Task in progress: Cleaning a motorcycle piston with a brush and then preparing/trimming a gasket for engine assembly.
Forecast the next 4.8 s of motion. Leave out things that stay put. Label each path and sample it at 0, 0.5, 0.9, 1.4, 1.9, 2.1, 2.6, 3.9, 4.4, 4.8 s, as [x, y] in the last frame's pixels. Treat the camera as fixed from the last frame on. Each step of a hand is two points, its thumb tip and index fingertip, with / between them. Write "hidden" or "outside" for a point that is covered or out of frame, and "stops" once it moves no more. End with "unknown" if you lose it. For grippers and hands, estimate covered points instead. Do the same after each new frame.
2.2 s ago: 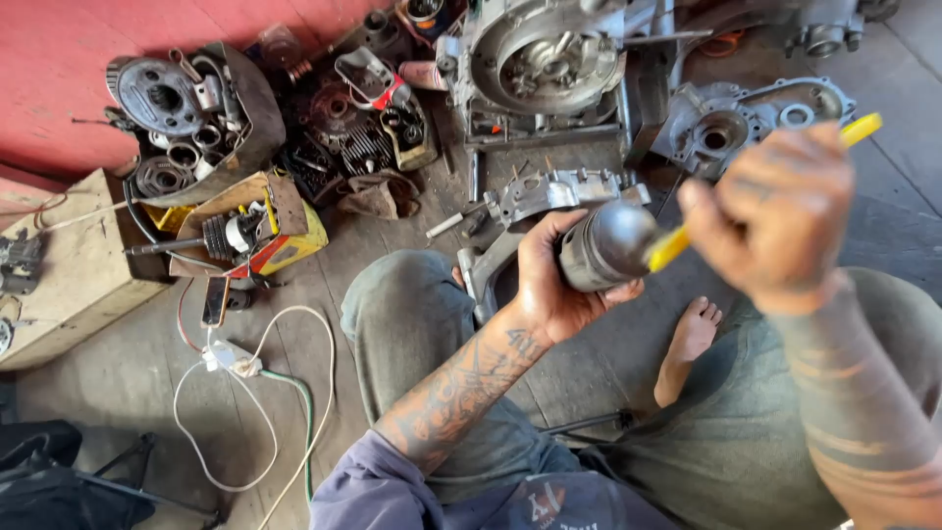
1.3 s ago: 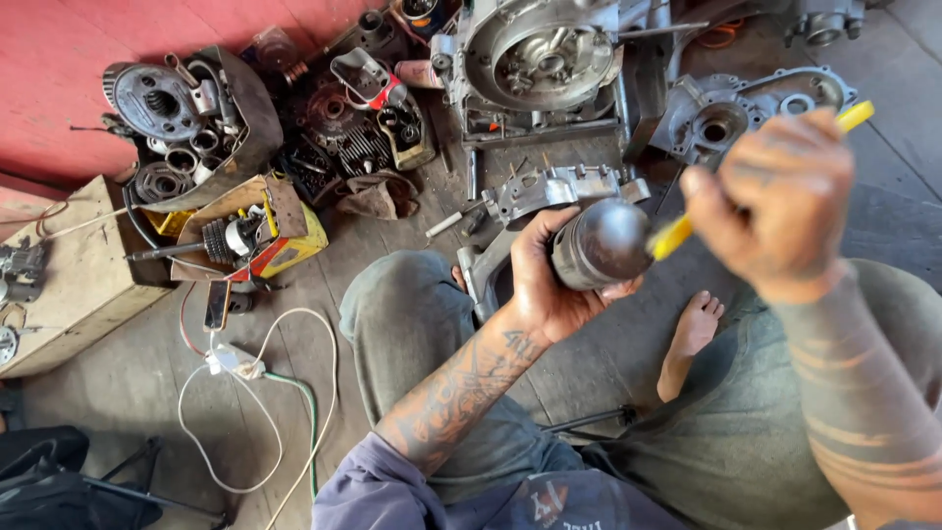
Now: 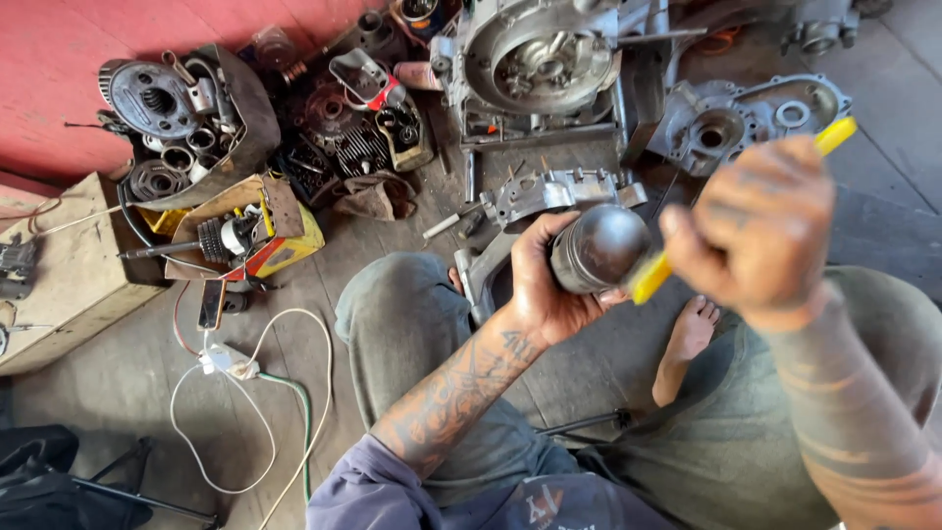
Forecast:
metal piston: [601, 249] [605, 247] [603, 240] [579, 233] [572, 229] [576, 235] [580, 243] [593, 259] [600, 250] [597, 252]
yellow-handled brush: [742, 212] [752, 194] [739, 206] [717, 215] [695, 216] [739, 184] [698, 227] [711, 219] [742, 188] [712, 222]
left hand: [573, 215]/[619, 223] [577, 211]/[618, 214] [577, 204]/[607, 207] [543, 205]/[588, 193] [532, 205]/[573, 189] [540, 211]/[576, 197] [559, 209]/[594, 202] [581, 217]/[612, 221] [578, 209]/[616, 213] [586, 209]/[614, 214]
right hand: [670, 208]/[713, 241] [691, 172]/[740, 222] [685, 181]/[736, 234] [661, 187]/[702, 241] [647, 187]/[675, 244] [691, 147]/[718, 211] [632, 204]/[675, 253] [648, 199]/[682, 248] [689, 159]/[719, 215] [640, 201]/[683, 252]

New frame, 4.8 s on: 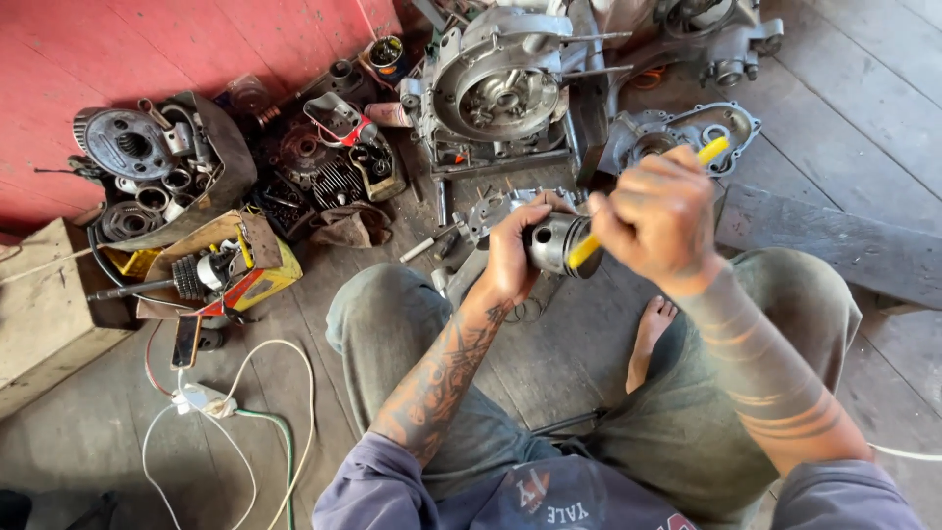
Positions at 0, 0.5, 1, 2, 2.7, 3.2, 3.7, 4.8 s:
metal piston: [561, 244] [566, 246] [556, 248] [572, 250] [577, 264] [576, 258] [567, 251] [554, 256]
yellow-handled brush: [648, 203] [667, 177] [644, 211] [673, 195] [685, 189] [688, 173] [714, 153] [713, 164]
left hand: [548, 207]/[572, 211] [548, 207]/[572, 211] [549, 209]/[573, 214] [551, 210]/[581, 216] [561, 217]/[589, 235] [558, 214]/[583, 227] [547, 206]/[581, 216] [531, 210]/[573, 223]
right hand: [590, 190]/[630, 231] [616, 162]/[653, 204] [582, 202]/[625, 241] [635, 179]/[655, 227] [642, 168]/[667, 226] [632, 161]/[663, 211] [702, 113]/[742, 172] [656, 144]/[683, 201]

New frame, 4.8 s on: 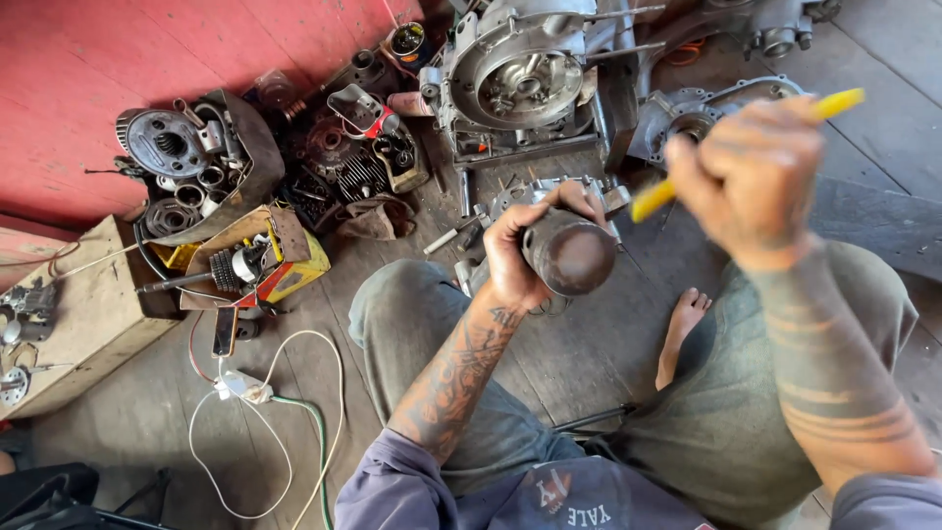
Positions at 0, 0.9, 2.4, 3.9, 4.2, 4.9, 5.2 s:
metal piston: [570, 253] [572, 245] [571, 315] [591, 320] stops
yellow-handled brush: [745, 153] [724, 181] hidden hidden [757, 259] [787, 213] [719, 243]
thin metal piston ring: [556, 299] [556, 299] [556, 299] [552, 310] [556, 307] [596, 270] [619, 288]
left hand: [541, 208]/[586, 221] [550, 199]/[589, 201] [582, 335]/[562, 302] [543, 299]/[547, 297] [551, 301]/[556, 291] [592, 254]/[591, 255] [610, 270]/[608, 268]

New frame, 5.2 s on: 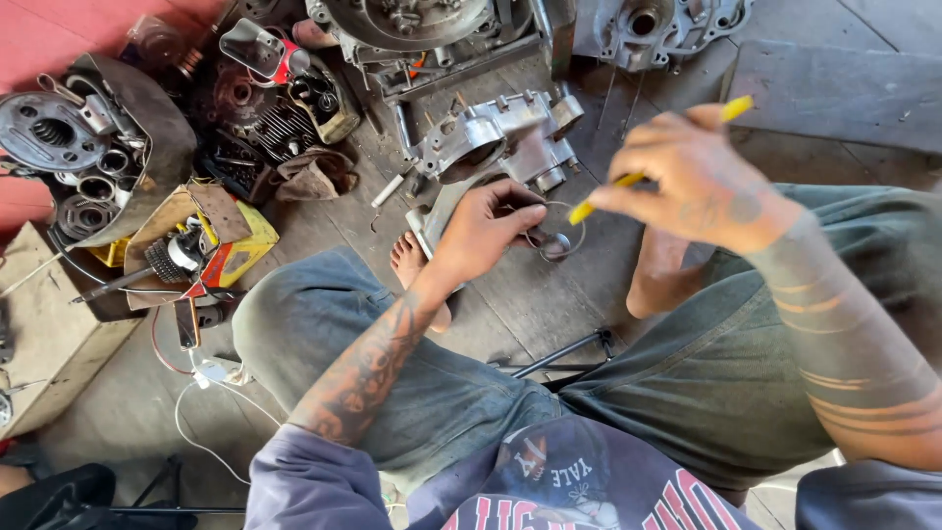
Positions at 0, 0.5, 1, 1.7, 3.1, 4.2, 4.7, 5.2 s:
yellow-handled brush: [658, 162] [657, 141] [646, 142] [641, 192] [567, 219] stops
thin metal piston ring: [555, 230] [539, 225] [528, 237] [458, 253] [440, 291] hidden hidden hidden
gray-handled scissors: hidden hidden hidden hidden hidden hidden [334, 77] outside
left hand: [542, 210]/[542, 207] [532, 218]/[526, 224] [523, 228]/[519, 233] [466, 255]/[467, 255] [454, 300]/[451, 289] [387, 87]/[382, 71] [356, 94]/[355, 82] outside
right hand: [597, 192]/[631, 188] [591, 198]/[621, 177] [603, 177]/[634, 162] [604, 227]/[619, 228] [536, 319]/[524, 267] unknown

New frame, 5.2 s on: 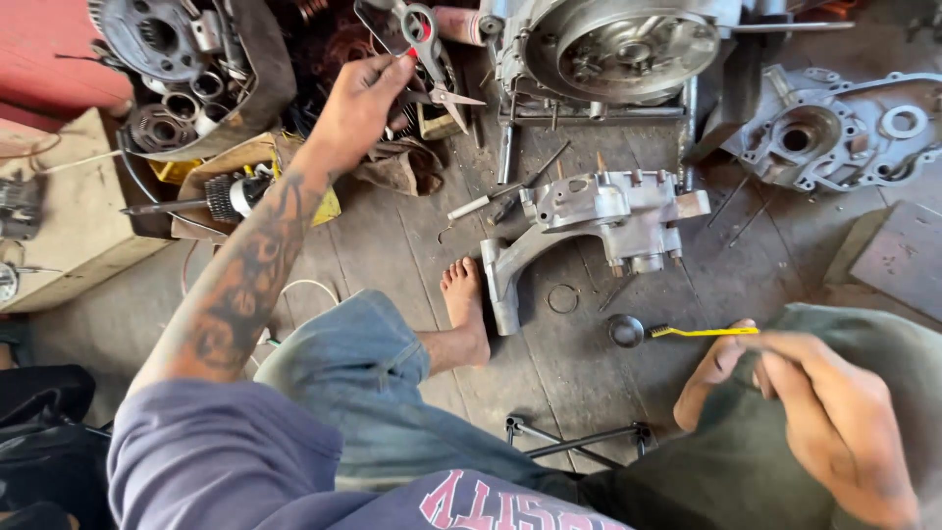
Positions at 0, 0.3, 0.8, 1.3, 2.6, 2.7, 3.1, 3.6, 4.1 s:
thin metal piston ring: hidden [846, 369] [740, 333] hidden [761, 376] [762, 375] [766, 373] [798, 426] [754, 455]
gray-handled scissors: [436, 77] [572, 215] [686, 369] [725, 389] [678, 448] [721, 445] [837, 416] [868, 394] [836, 423]
left hand: [411, 67]/[420, 78] [555, 249]/[536, 272] [694, 395]/[679, 361] [726, 396]/[695, 392] [717, 389]/[699, 414] [688, 360]/[708, 391] [706, 375]/[722, 418] [768, 503]/[778, 355] outside/[776, 402]
right hand: [776, 361]/[747, 348] [900, 363]/[860, 364] [796, 318]/[747, 325] [742, 357]/[726, 335] [683, 482]/[684, 478] [741, 500]/[726, 509] [813, 442]/[798, 430] [824, 432]/[793, 402] [818, 454]/[787, 416]

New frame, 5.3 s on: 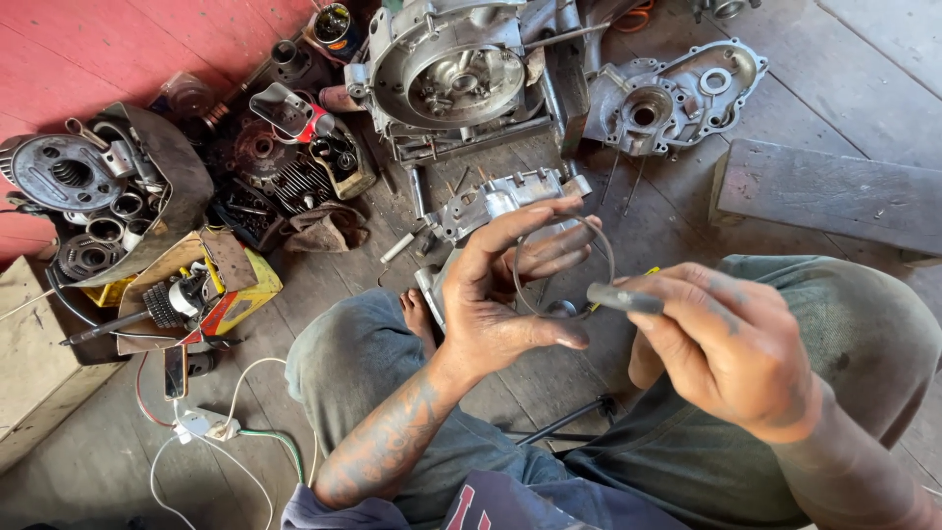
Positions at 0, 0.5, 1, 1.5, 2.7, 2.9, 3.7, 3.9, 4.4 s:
thin metal piston ring: [564, 268] [566, 269] [563, 265] [571, 273] [583, 285] [589, 287] [584, 299] [582, 307] [625, 316]
gray-handled scissors: [627, 299] [628, 281] [636, 256] [609, 283] [617, 298] [622, 291] [722, 273] [635, 305] [609, 322]
left hand: [573, 350]/[547, 213] [573, 355]/[550, 211] [564, 347]/[550, 208] [585, 357]/[558, 215] [608, 364]/[589, 231] [613, 362]/[594, 232] [603, 370]/[582, 244] [602, 379]/[579, 243] [627, 392]/[620, 264]
right hand: [642, 299]/[633, 285] [651, 293]/[637, 270] [649, 293]/[638, 272] [641, 298]/[637, 280] [642, 297]/[648, 289] [653, 287]/[654, 280] [692, 295]/[679, 284] [659, 289]/[642, 272] [639, 300]/[636, 285]

